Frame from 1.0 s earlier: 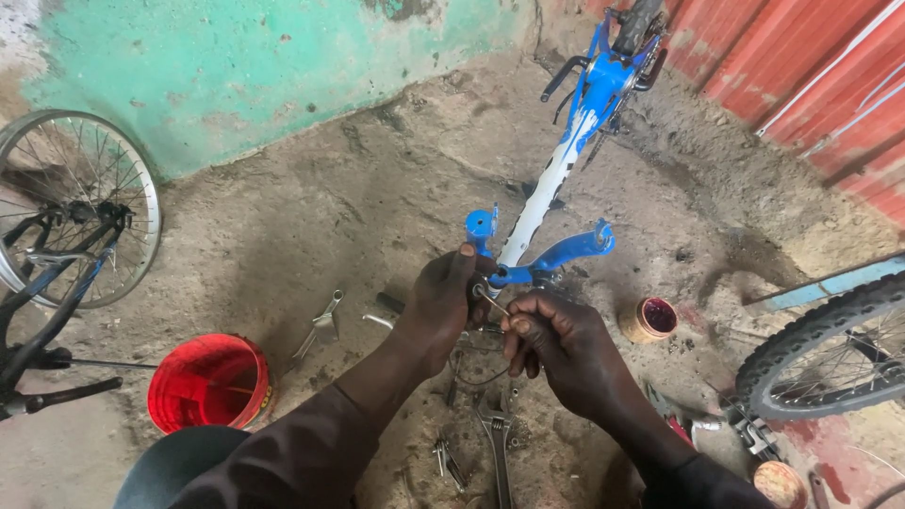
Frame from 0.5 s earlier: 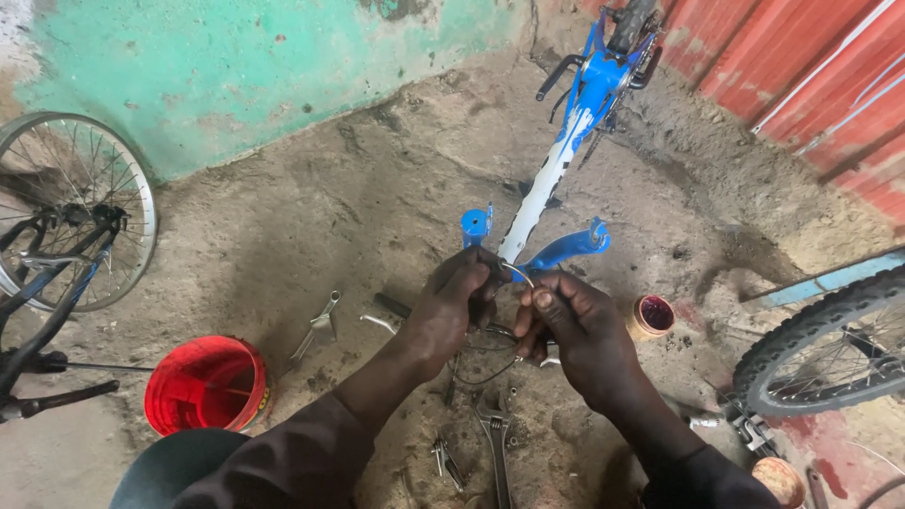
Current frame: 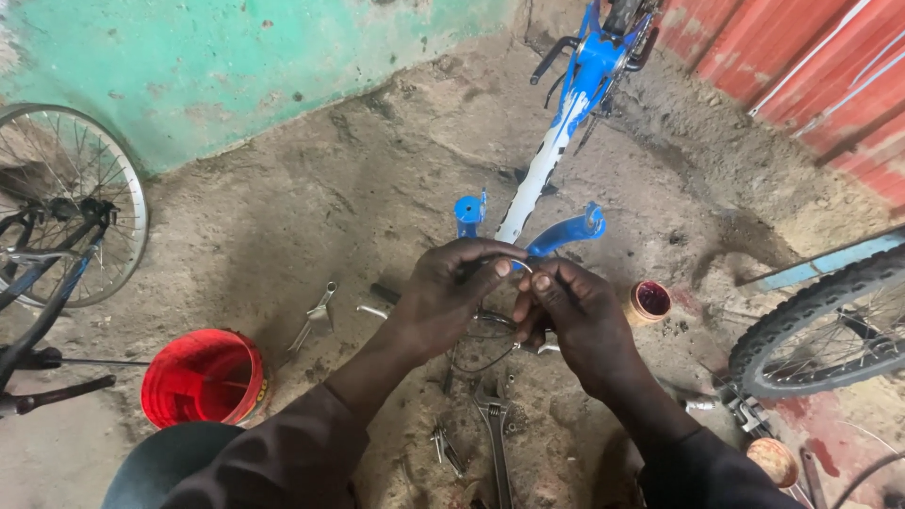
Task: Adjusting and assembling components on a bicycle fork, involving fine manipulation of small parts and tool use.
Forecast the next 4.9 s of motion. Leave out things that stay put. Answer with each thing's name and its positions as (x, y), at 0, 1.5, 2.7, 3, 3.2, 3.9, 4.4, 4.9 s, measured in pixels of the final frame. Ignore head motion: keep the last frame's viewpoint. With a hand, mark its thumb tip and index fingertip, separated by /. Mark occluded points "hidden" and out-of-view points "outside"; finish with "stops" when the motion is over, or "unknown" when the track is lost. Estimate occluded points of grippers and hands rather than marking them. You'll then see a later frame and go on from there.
thin bent metal wire: (525, 266) (528, 294) (547, 284) (534, 295) (528, 294) (522, 293) (519, 293) (520, 300)
small dark metal cone nut: hidden (502, 281) (412, 212) (500, 273) (500, 274) (502, 275) stops
left hand: (512, 260)/(531, 253) (497, 294)/(504, 295) (412, 222)/(428, 243) (494, 280)/(503, 283) (496, 286)/(508, 284) (499, 292)/(510, 286) (488, 291)/(513, 287) (506, 283)/(525, 297)
right hand: (541, 272)/(523, 288) (550, 310)/(537, 326) (566, 297)/(557, 314) (554, 311)/(547, 325) (550, 314)/(541, 324) (535, 310)/(535, 330) (533, 319)/(540, 335) (531, 321)/(536, 349)

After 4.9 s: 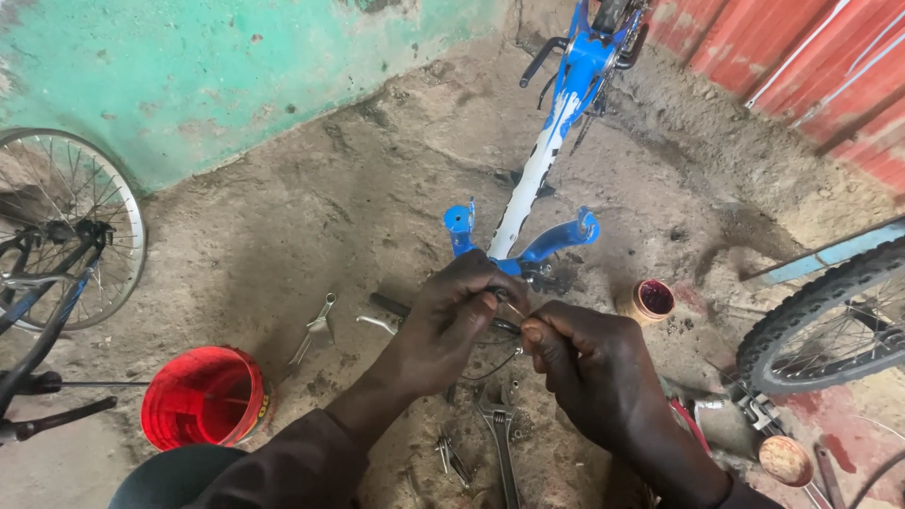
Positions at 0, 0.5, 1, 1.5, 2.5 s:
left hand: (501, 298)/(521, 310) (485, 293)/(509, 292) (497, 303)/(513, 299) (492, 308)/(516, 316) (504, 306)/(501, 315)
right hand: (529, 334)/(536, 362) (544, 321)/(540, 354) (538, 328)/(534, 356) (531, 335)/(532, 364) (520, 328)/(518, 353)

